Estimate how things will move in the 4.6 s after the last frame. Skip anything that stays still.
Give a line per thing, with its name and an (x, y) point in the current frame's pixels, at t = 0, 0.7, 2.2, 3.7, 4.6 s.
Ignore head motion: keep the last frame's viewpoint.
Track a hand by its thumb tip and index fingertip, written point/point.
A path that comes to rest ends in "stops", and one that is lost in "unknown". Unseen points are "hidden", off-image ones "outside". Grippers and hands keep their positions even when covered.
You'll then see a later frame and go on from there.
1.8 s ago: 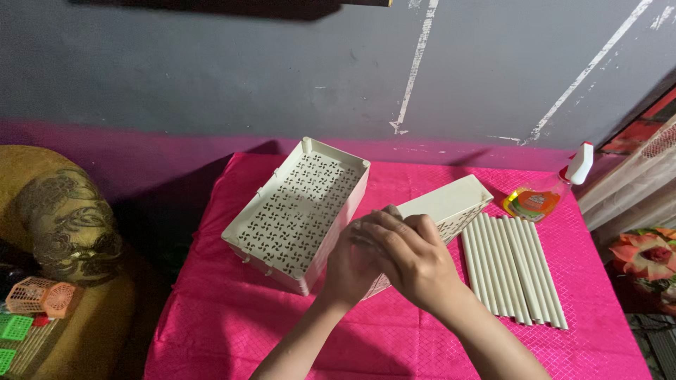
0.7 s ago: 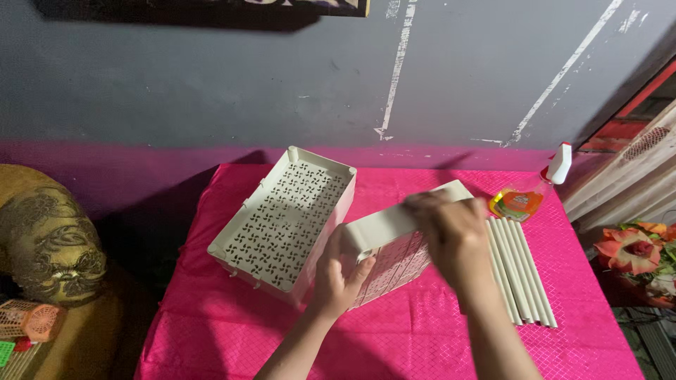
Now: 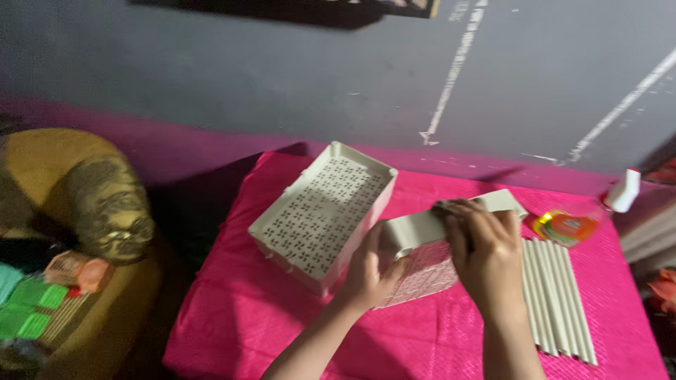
small dark cleaning cloth: (449, 212) (455, 207) (447, 228) (415, 226) (514, 227)
right hand: (452, 218)/(449, 209) (456, 212)/(452, 206) (445, 249)/(443, 230) (418, 253)/(411, 235) (518, 220)/(517, 212)

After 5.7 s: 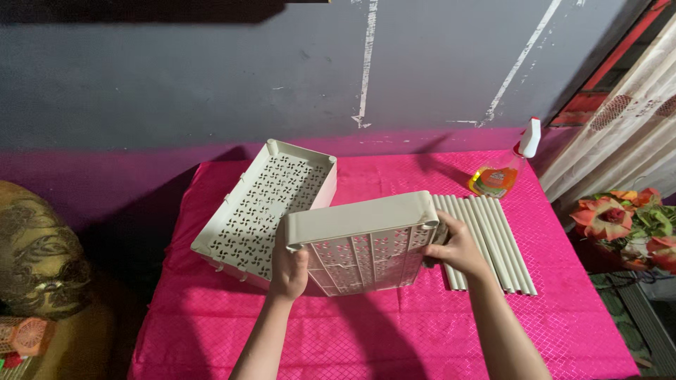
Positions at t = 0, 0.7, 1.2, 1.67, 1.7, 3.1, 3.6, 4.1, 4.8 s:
white perforated plastic tray: (364, 245) (392, 227) (378, 220) (376, 222) (377, 223) (384, 224) (380, 229) stops
small dark cleaning cloth: (437, 239) (365, 228) (316, 242) (354, 216) (341, 225) (333, 246) (381, 214) (439, 181) (398, 200)
left hand: (301, 253)/(302, 219) (344, 270)/(323, 242) (318, 257)/(326, 239) (337, 263)/(318, 244) (337, 263)/(319, 245) (339, 269)/(324, 252) (335, 270)/(319, 251) stops
right hand: (426, 252)/(420, 216) (375, 256)/(348, 222) (328, 265)/(313, 243) (351, 224)/(343, 213) (341, 234)/(332, 221) (350, 262)/(340, 255) (381, 223)/(375, 218) (444, 179)/(440, 174) (399, 203)/(390, 196)

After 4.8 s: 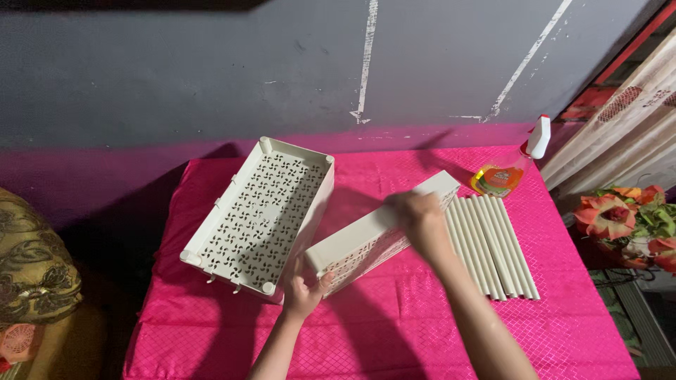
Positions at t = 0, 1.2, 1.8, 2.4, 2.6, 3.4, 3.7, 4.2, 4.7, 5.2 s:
small dark cleaning cloth: (399, 205) (382, 216) (319, 248) (328, 248) (303, 255) (361, 228) (343, 243) (391, 217) (369, 233) (345, 242)
right hand: (400, 208)/(391, 200) (381, 219)/(372, 211) (324, 264)/(310, 251) (339, 260)/(328, 247) (312, 275)/(295, 267) (359, 234)/(351, 231) (351, 251)/(335, 247) (397, 220)/(384, 214) (377, 247)/(372, 240) (358, 249)/(350, 238)

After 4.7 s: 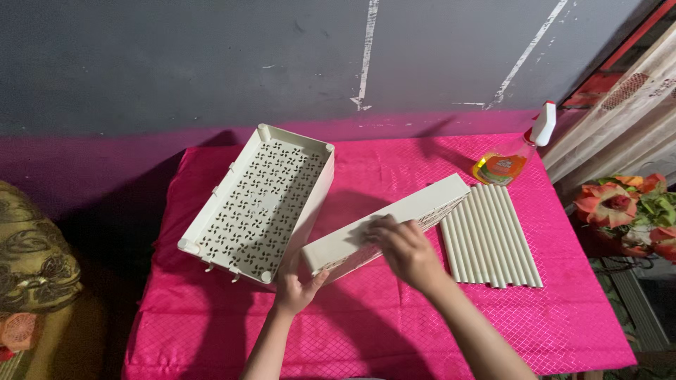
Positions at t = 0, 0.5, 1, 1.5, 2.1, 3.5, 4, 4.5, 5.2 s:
white perforated plastic tray: (384, 228) (386, 230) (383, 233) (386, 224) (414, 218) (391, 215) (388, 217) (391, 217) (393, 224)
small dark cleaning cloth: (376, 228) (352, 236) (472, 205) (467, 215) (507, 193) (368, 197) (430, 161) (438, 173) (453, 175)
left hand: (326, 271)/(317, 249) (327, 270)/(315, 245) (328, 271)/(317, 248) (418, 237)/(408, 202) (400, 225)/(382, 185) (362, 242)/(346, 210) (361, 240)/(342, 205) (361, 241)/(344, 206) (359, 246)/(346, 212)
right hand: (384, 242)/(379, 235) (365, 243)/(357, 233) (472, 195)/(472, 196) (467, 214)/(464, 217) (513, 198)/(510, 185) (376, 216)/(362, 203) (432, 162)/(426, 153) (447, 174)/(435, 166) (458, 169)/(455, 166)

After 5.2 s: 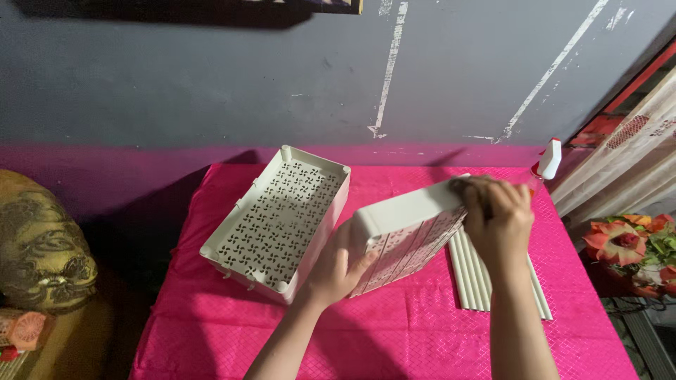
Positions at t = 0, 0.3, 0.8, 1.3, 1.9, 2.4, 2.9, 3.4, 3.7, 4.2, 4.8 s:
white perforated plastic tray: (407, 234) (411, 232) (408, 235) (407, 238) (414, 232) (414, 228) (407, 230) (414, 236) (415, 238) (391, 219) (407, 249)
small dark cleaning cloth: (465, 190) (379, 204) (478, 188) (459, 189) (446, 196) (373, 218) (438, 187) (486, 200) (448, 216) (492, 285) (500, 298)
left hand: (374, 253)/(363, 221) (375, 248)/(362, 217) (373, 248)/(363, 215) (373, 250)/(359, 214) (379, 252)/(363, 214) (377, 258)/(366, 226) (377, 248)/(363, 212) (378, 255)/(364, 219) (379, 258)/(366, 223) (321, 253)/(310, 234) (351, 272)/(318, 250)
right hand: (469, 185)/(466, 181) (387, 218)/(382, 210) (481, 182)/(481, 177) (459, 186)/(459, 188) (449, 195)/(442, 187) (373, 244)/(368, 221) (435, 187)/(427, 182) (490, 192)/(488, 182) (452, 223)/(450, 212) (506, 271)/(491, 264) (513, 283)/(498, 273)

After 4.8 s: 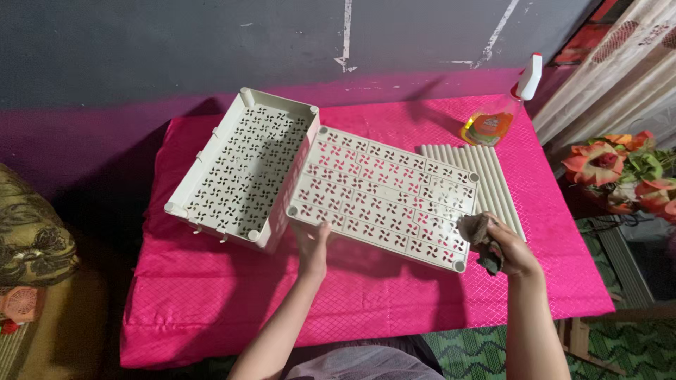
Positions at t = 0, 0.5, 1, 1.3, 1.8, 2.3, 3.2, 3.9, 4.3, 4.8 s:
white perforated plastic tray: (384, 196) (393, 206) (403, 207) (367, 197) (342, 202) (332, 206) (351, 213) (352, 208) (358, 211) (361, 210)
small dark cleaning cloth: (480, 236) (491, 227) (505, 231) (462, 215) (355, 171) (368, 168) (284, 177) (282, 209) (297, 181) (297, 201)
left hand: (328, 224)/(294, 204) (320, 229)/(312, 225) (314, 232)/(324, 214) (262, 202)/(291, 193) (263, 220)/(279, 208) (263, 226)/(271, 217) (275, 231)/(278, 218) (274, 224)/(275, 209) (285, 238)/(283, 217) (285, 230)/(289, 220)
right hand: (492, 222)/(478, 213) (495, 208)/(480, 204) (506, 213)/(492, 208) (464, 196)/(453, 192) (357, 161)/(352, 154) (370, 161)/(366, 156) (290, 184)/(280, 174) (287, 229)/(275, 208) (299, 195)/(294, 187) (298, 210)/(288, 197)

